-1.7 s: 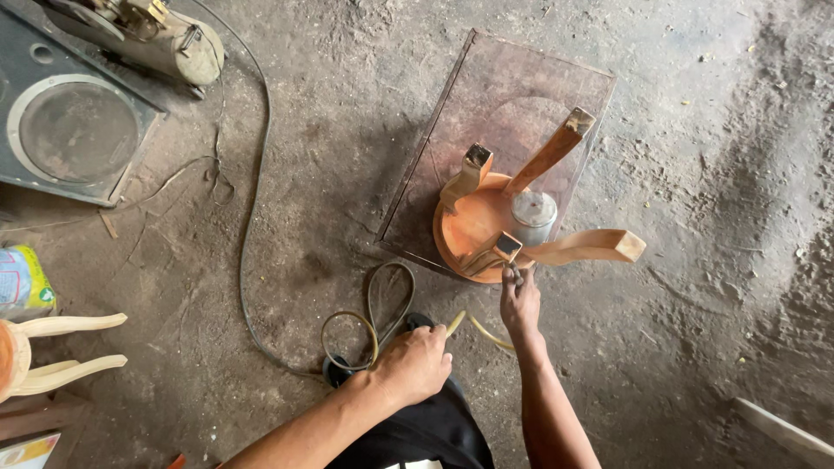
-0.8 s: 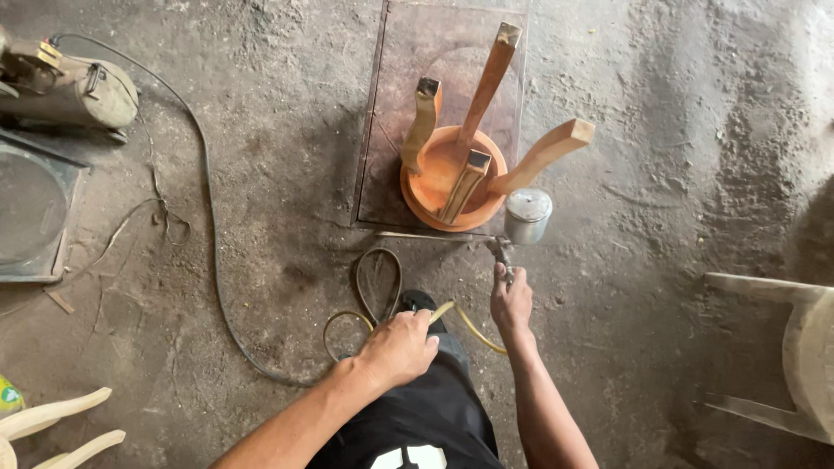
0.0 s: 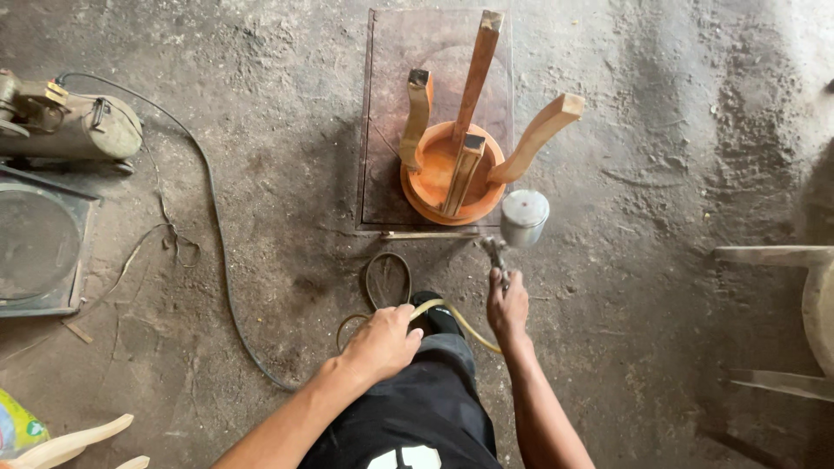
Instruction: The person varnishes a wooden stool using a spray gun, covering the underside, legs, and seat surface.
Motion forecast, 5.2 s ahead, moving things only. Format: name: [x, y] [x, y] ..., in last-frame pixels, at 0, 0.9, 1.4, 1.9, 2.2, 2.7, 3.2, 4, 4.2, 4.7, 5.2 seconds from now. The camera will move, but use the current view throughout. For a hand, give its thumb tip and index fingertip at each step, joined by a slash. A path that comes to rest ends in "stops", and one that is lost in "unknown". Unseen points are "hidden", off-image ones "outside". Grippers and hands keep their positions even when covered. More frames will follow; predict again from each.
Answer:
metal spray gun with cup: [517, 227] [703, 223] [575, 240] [570, 231] [665, 199] [590, 212] [535, 225] [649, 192] [593, 212] [643, 235] [531, 202]
yellow air hose: [435, 302] [529, 286] [591, 319] [586, 324] [586, 311] [584, 322] [564, 320] [558, 305] [552, 314] [477, 331] [399, 295]
left hand: [421, 331]/[410, 321] [492, 333]/[483, 335] [575, 356]/[578, 365] [576, 364]/[578, 370] [571, 364]/[578, 377] [576, 367]/[579, 376] [563, 361]/[559, 361] [547, 354]/[549, 361] [535, 358]/[538, 367] [440, 372]/[435, 361] [368, 327]/[365, 313]
right hand: [496, 269]/[504, 282] [696, 319]/[643, 276] [608, 287]/[600, 276] [604, 276]/[593, 268] [703, 272]/[662, 254] [621, 266]/[605, 255] [557, 267]/[559, 261] [685, 270]/[645, 254] [623, 275]/[606, 270] [604, 296]/[589, 298] [494, 244]/[504, 254]

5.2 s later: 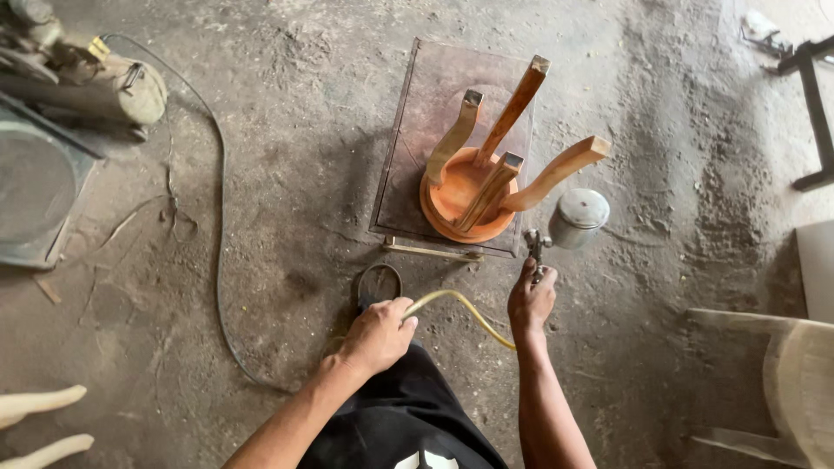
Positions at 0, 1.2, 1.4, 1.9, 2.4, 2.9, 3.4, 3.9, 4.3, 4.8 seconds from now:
metal spray gun with cup: [569, 227] [518, 147] [522, 119] [500, 113] [477, 114] [484, 50] [496, 34] [520, 109] [512, 139] [512, 59]
yellow air hose: [447, 293] [379, 71] [376, 34] [386, 51] [398, 60] [424, 4] outside [468, 8] [467, 17] [493, 24]
left hand: [415, 319]/[411, 307] [331, 67]/[346, 62] [316, 38]/[334, 30] [337, 48]/[340, 50] [364, 49]/[367, 54] outside outside outside outside/[448, 7] outside/[464, 9]
right hand: [531, 261]/[536, 273] [451, 154]/[453, 159] [446, 122]/[453, 139] [448, 111]/[451, 134] [431, 108]/[436, 126] [433, 42]/[435, 63] [466, 25]/[465, 43] [494, 91]/[485, 111] [492, 119]/[478, 136] [490, 43]/[488, 65]

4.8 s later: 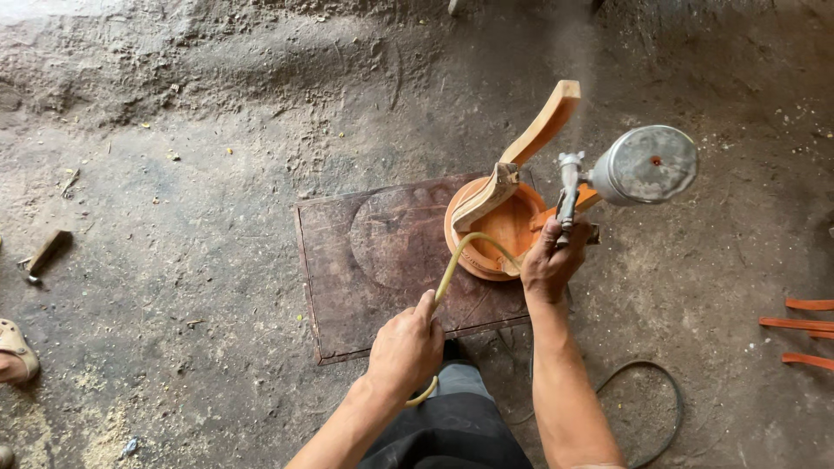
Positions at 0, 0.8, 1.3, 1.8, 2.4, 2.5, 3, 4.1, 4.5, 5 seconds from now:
metal spray gun with cup: [618, 176] [540, 181] [601, 259] [495, 256] [563, 267] [587, 275] [490, 253] [555, 266] [479, 250] [477, 252]
yellow air hose: [472, 236] [444, 274] [458, 305] [430, 353] [441, 328] [443, 320] [425, 345] [435, 323] [417, 338] [416, 342]
left hand: [436, 324]/[429, 293] [440, 330]/[420, 305] [416, 363]/[405, 339] [427, 394]/[408, 373] [423, 400]/[403, 375] [422, 398]/[402, 372] [427, 400]/[409, 386] [425, 400]/[406, 375] [423, 393]/[405, 372] [419, 395]/[403, 377]
right hand: [554, 221]/[557, 219] [505, 212]/[518, 223] [550, 313]/[549, 299] [478, 301]/[488, 300] [527, 335]/[530, 317] [536, 344]/[539, 321] [472, 306]/[484, 300] [519, 330]/[521, 315] [462, 303]/[475, 296] [464, 303]/[475, 300]

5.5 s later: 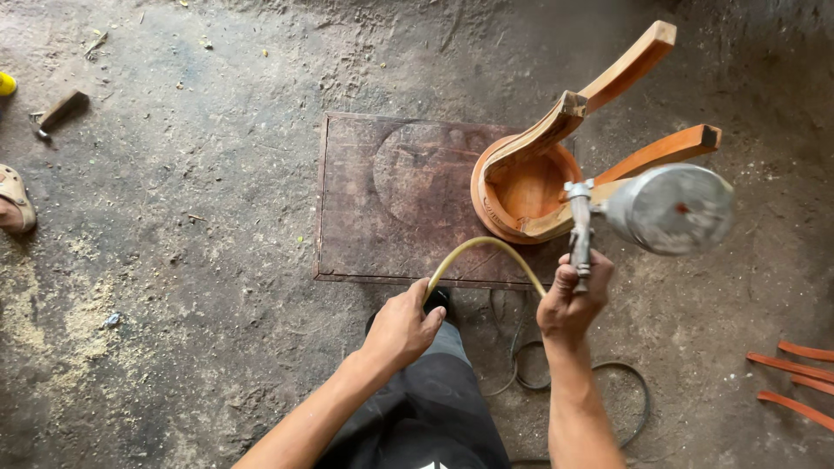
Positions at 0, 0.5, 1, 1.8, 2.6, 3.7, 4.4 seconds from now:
metal spray gun with cup: [636, 214] [521, 197] [545, 229] [581, 253] [587, 224] [695, 224] [630, 188]
yellow air hose: [478, 241] [448, 267] [446, 277] [484, 292] [552, 303] [594, 322] [642, 322]
left hand: [442, 311]/[427, 281] [441, 313]/[424, 288] [436, 318]/[420, 294] [460, 333]/[447, 306] [552, 352]/[527, 333] [597, 394]/[571, 377] [660, 372]/[628, 359]
right hand: [569, 267]/[570, 259] [493, 238]/[503, 242] [506, 260]/[513, 271] [547, 280]/[548, 284] [571, 261]/[569, 264] [678, 283]/[664, 274] [633, 241]/[629, 236]

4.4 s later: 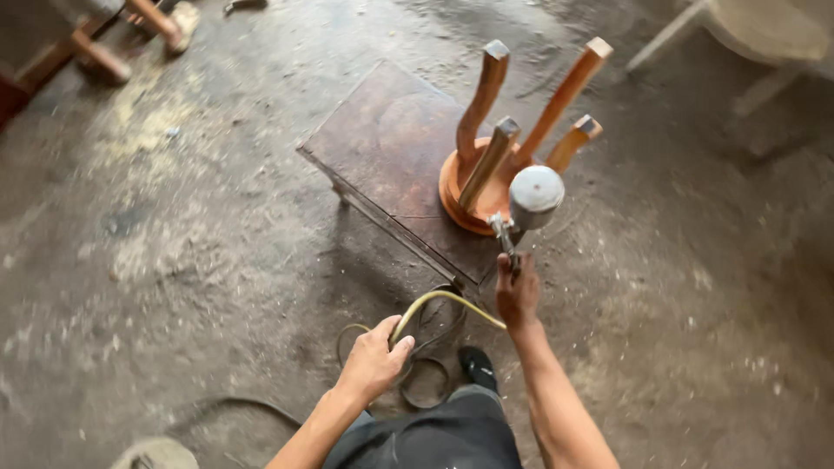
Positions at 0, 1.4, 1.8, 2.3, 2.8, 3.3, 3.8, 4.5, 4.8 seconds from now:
metal spray gun with cup: [526, 208] [515, 215] [527, 209] [604, 179] [520, 220] [508, 235] [565, 227] [618, 233] [629, 232]
yellow air hose: [434, 294] [508, 285] [507, 288] [499, 266] [500, 306] [497, 310] [501, 307] [503, 291] [502, 284]
left hand: [411, 340]/[403, 319] [518, 310]/[502, 308] [503, 321]/[495, 316] [473, 312]/[468, 293] [501, 329]/[485, 328] [504, 333]/[487, 332] [483, 338]/[469, 333] [484, 333]/[472, 330] [478, 330]/[468, 327]
right hand: [502, 256]/[510, 261] [520, 261]/[527, 256] [528, 256]/[535, 253] [587, 246]/[580, 242] [513, 269]/[523, 271] [505, 275]/[510, 277] [543, 269]/[548, 273] [597, 295]/[593, 291] [598, 291]/[593, 286]

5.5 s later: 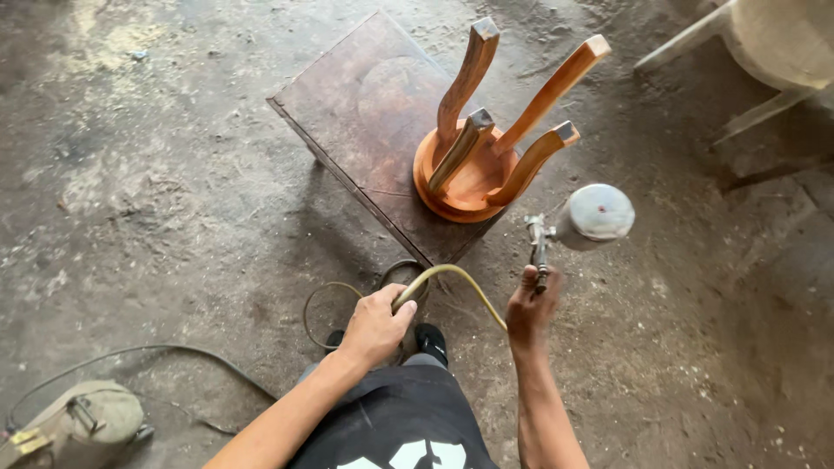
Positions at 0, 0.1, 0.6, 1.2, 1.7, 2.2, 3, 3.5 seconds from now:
metal spray gun with cup: [579, 225] [601, 225] [564, 188] [611, 243] [570, 211] [582, 211] outside [613, 125]
yellow air hose: [444, 268] [449, 259] [445, 256] [487, 270] [530, 292] [551, 308] [633, 239] [710, 216]
left hand: [414, 303]/[411, 293] [409, 300]/[406, 290] [411, 302]/[408, 290] [470, 309]/[460, 295] [537, 343]/[510, 321] [554, 362]/[529, 344] [640, 352]/[627, 349] [738, 256]/[709, 256]
right hand: [533, 269]/[532, 277] [548, 272]/[547, 277] [519, 237]/[530, 245] [572, 298]/[566, 298] [558, 267]/[565, 266] [576, 259]/[578, 256] [821, 142]/[773, 142] [633, 169]/[628, 168]

